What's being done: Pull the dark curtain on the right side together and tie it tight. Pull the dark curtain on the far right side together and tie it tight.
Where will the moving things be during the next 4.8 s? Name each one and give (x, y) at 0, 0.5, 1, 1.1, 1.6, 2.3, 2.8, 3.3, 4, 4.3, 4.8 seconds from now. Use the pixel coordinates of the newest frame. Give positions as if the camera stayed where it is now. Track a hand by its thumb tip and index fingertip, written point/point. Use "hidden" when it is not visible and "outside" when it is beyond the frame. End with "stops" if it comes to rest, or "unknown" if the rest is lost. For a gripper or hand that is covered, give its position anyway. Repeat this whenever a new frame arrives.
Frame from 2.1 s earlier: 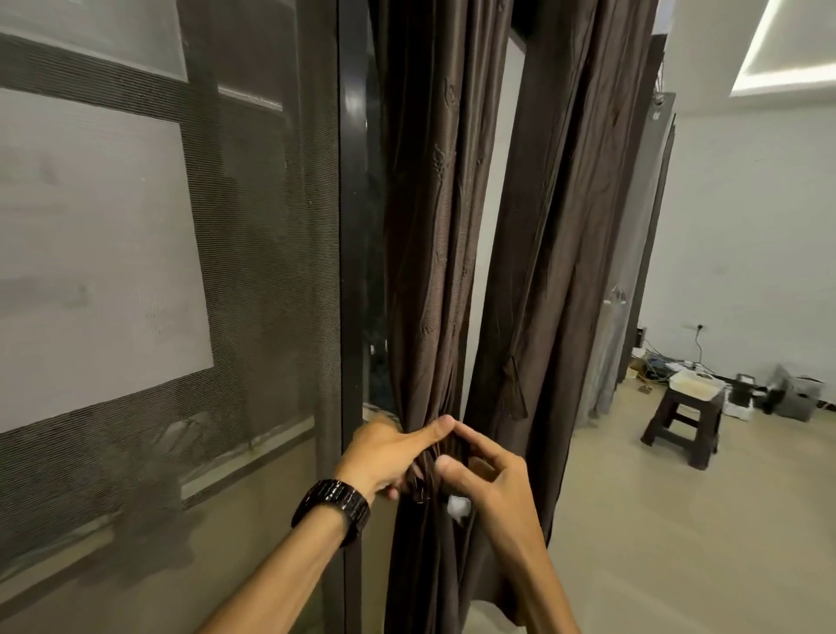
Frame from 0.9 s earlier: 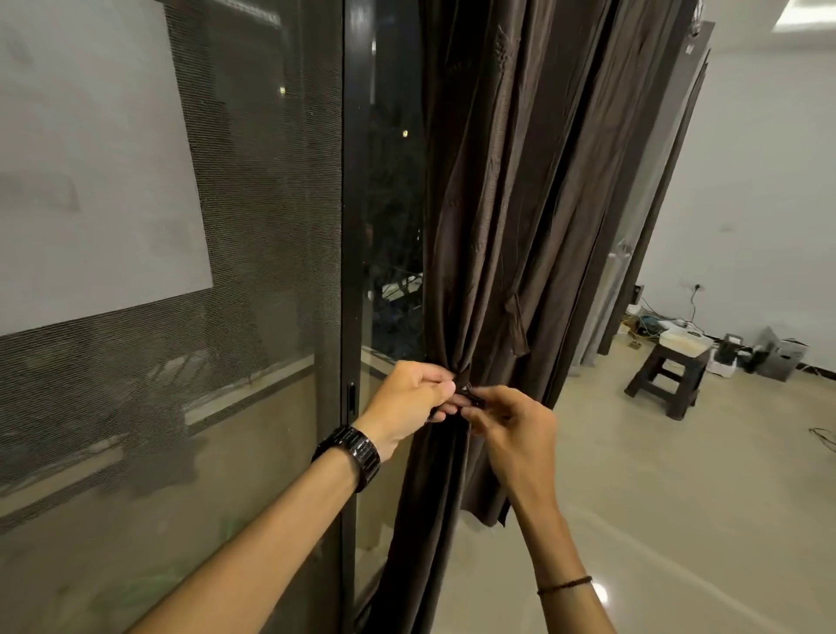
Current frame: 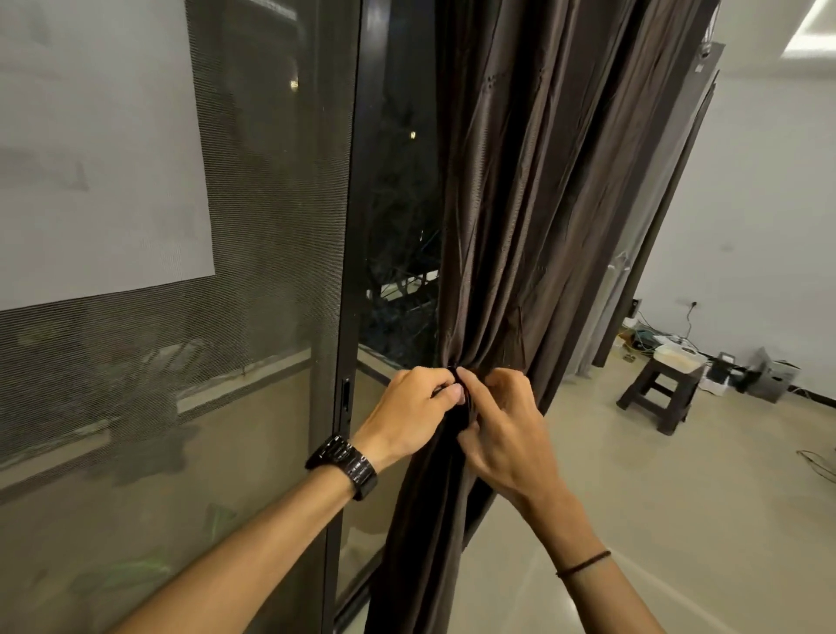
dark brown curtain: (473, 294) (473, 302) (478, 306) (481, 301) (492, 309) (486, 306) (480, 318) (480, 318) (454, 246) stops
left hand: (456, 384)/(461, 408) (467, 403)/(455, 381) (464, 389)/(475, 397) (455, 392)/(462, 408) (459, 387)/(469, 407) (460, 387)/(468, 406) (443, 391)/(455, 416) (447, 386)/(464, 410) (495, 365)/(504, 354) (558, 316)/(551, 263) (646, 145)/(667, 78)
right hand: (470, 419)/(466, 369) (448, 406)/(453, 397) (470, 418)/(471, 421) (471, 420)/(471, 402) (464, 415)/(474, 421) (481, 411)/(487, 401) (441, 436)/(475, 421) (460, 417)/(466, 415) (500, 401)/(500, 365) (568, 336)/(578, 299) (650, 177)/(664, 145)

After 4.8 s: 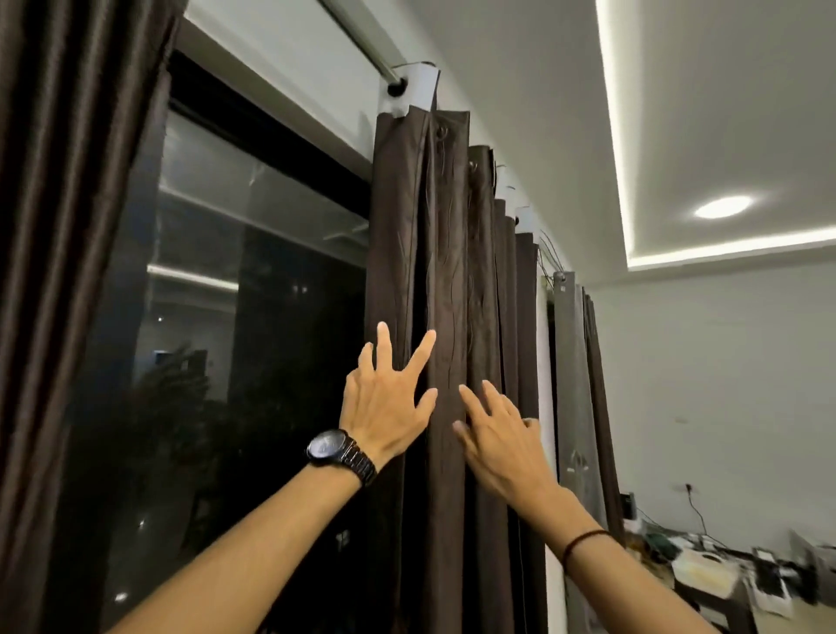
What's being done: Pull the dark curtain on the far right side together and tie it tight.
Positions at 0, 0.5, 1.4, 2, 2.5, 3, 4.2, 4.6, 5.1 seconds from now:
dark brown curtain: (425, 490) (429, 407) (411, 405) (384, 401) (393, 427) (377, 477) (372, 525) stops
left hand: (436, 387)/(427, 326) (442, 309)/(416, 256) (427, 272)/(419, 230) (395, 264)/(388, 251) (419, 319)/(404, 317) (399, 417)/(392, 402) (372, 606)/(385, 591) (354, 589)/(364, 570) (384, 580)/(359, 556)
right hand: (456, 418)/(464, 381) (461, 342)/(479, 331) (479, 274)/(490, 273) (404, 259)/(414, 274) (440, 326)/(441, 313) (422, 416)/(431, 401) (365, 614)/(384, 567) (387, 616)/(415, 540) (361, 608)/(365, 570)

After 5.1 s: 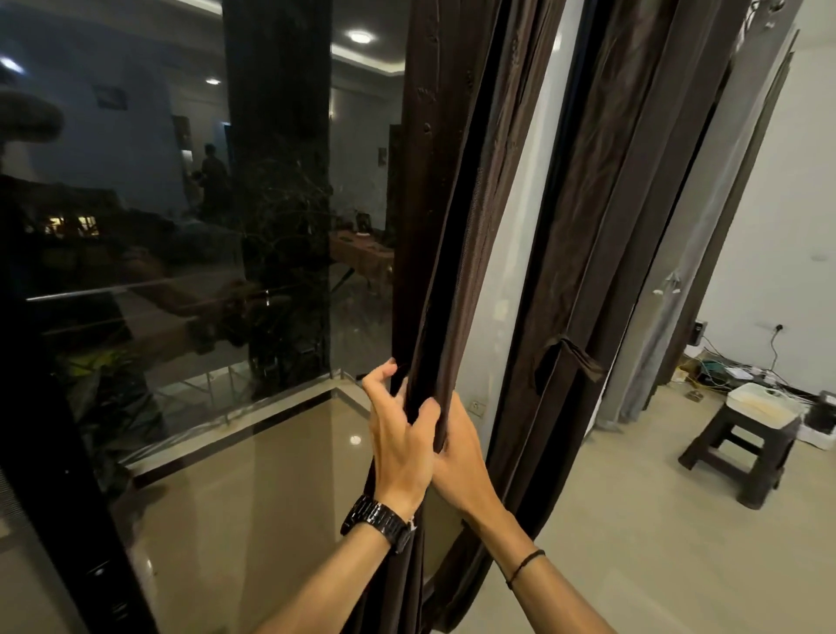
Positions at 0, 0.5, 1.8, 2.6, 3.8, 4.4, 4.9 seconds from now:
dark brown curtain: (431, 327) (439, 317) (461, 338) (486, 349) (508, 351) (514, 358) (508, 349)
left hand: (433, 397)/(403, 365) (423, 388)/(423, 362) (457, 389)/(420, 385) (486, 412)/(483, 424) (510, 429)/(506, 430) (513, 457)/(506, 439) (502, 457)/(506, 463)
right hand: (402, 419)/(410, 380) (467, 359)/(451, 345) (488, 388)/(481, 397) (499, 409)/(498, 407) (506, 448)/(503, 436) (536, 457)/(531, 448) (503, 433)/(513, 425)

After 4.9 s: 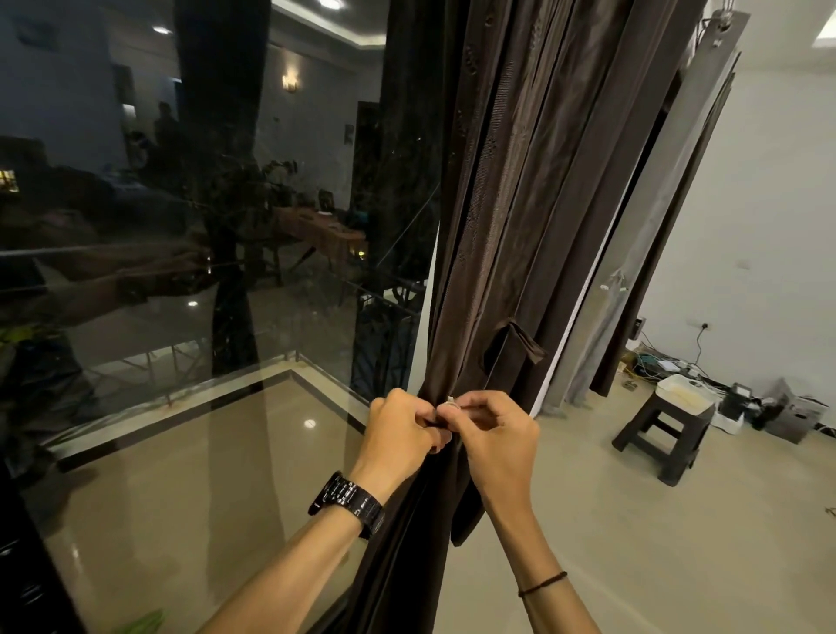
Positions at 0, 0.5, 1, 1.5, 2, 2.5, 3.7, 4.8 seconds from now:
dark brown curtain: (455, 327) (453, 333) (466, 328) (457, 337) (452, 332) (400, 273) stops
dark brown curtain with white top band: (533, 275) (533, 275) (533, 275) (533, 275) (533, 275) (533, 275) (573, 167) (573, 122)
left hand: (443, 429)/(447, 434) (438, 431)/(440, 441) (432, 414)/(446, 415) (416, 410)/(435, 425) (396, 408)/(421, 403) (455, 382)/(468, 376) (627, 33)/outside outside
right hand: (445, 405)/(454, 398) (435, 438)/(444, 413) (446, 446)/(442, 421) (435, 439)/(451, 446) (449, 426)/(452, 444) (474, 364)/(476, 348) (638, 68)/(654, 69) (659, 29)/(670, 30)

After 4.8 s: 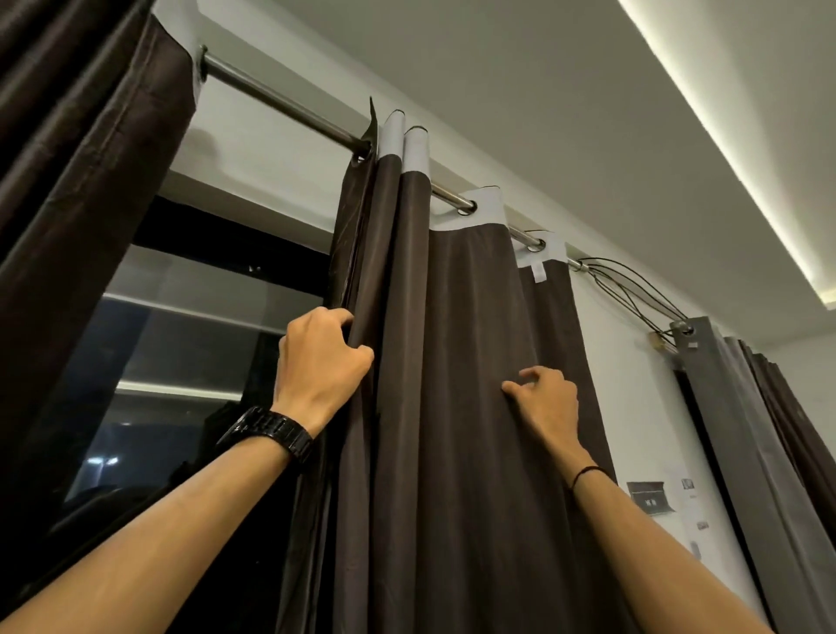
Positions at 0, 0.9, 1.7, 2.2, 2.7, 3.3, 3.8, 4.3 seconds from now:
dark brown curtain with white top band: (438, 510) (336, 528) outside outside outside outside outside outside
left hand: (360, 347)/(356, 335) (338, 356)/(313, 349) outside/(295, 619) outside outside outside outside outside
right hand: (498, 378)/(526, 371) (433, 309)/(442, 309) outside/(401, 546) outside outside outside outside outside

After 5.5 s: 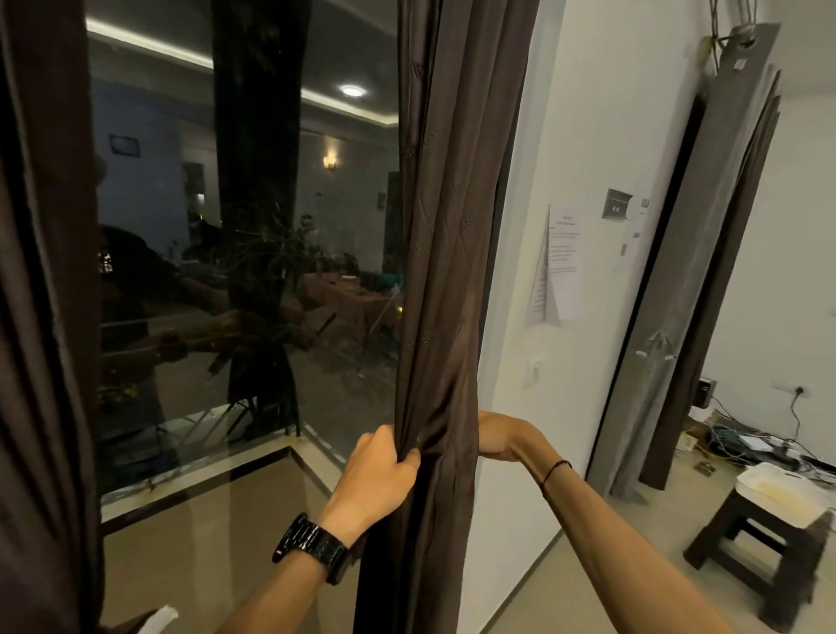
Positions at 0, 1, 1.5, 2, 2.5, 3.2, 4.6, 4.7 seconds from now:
dark brown curtain with white top band: (438, 353) (443, 379) (457, 378) (458, 378) (472, 380) (475, 377) (466, 380) (464, 381)
left hand: (417, 440)/(410, 444) (457, 449)/(448, 489) (474, 471)/(470, 465) (474, 480)/(466, 462) (471, 497)/(451, 477) (456, 485)/(444, 468) (452, 481)/(443, 466) (447, 480)/(433, 459)
right hand: (430, 447)/(416, 426) (466, 447)/(445, 472) (472, 484)/(470, 481) (497, 499)/(486, 492) (473, 469)/(470, 460) (467, 489)/(459, 478) (460, 491)/(465, 515) (464, 493)/(467, 513)

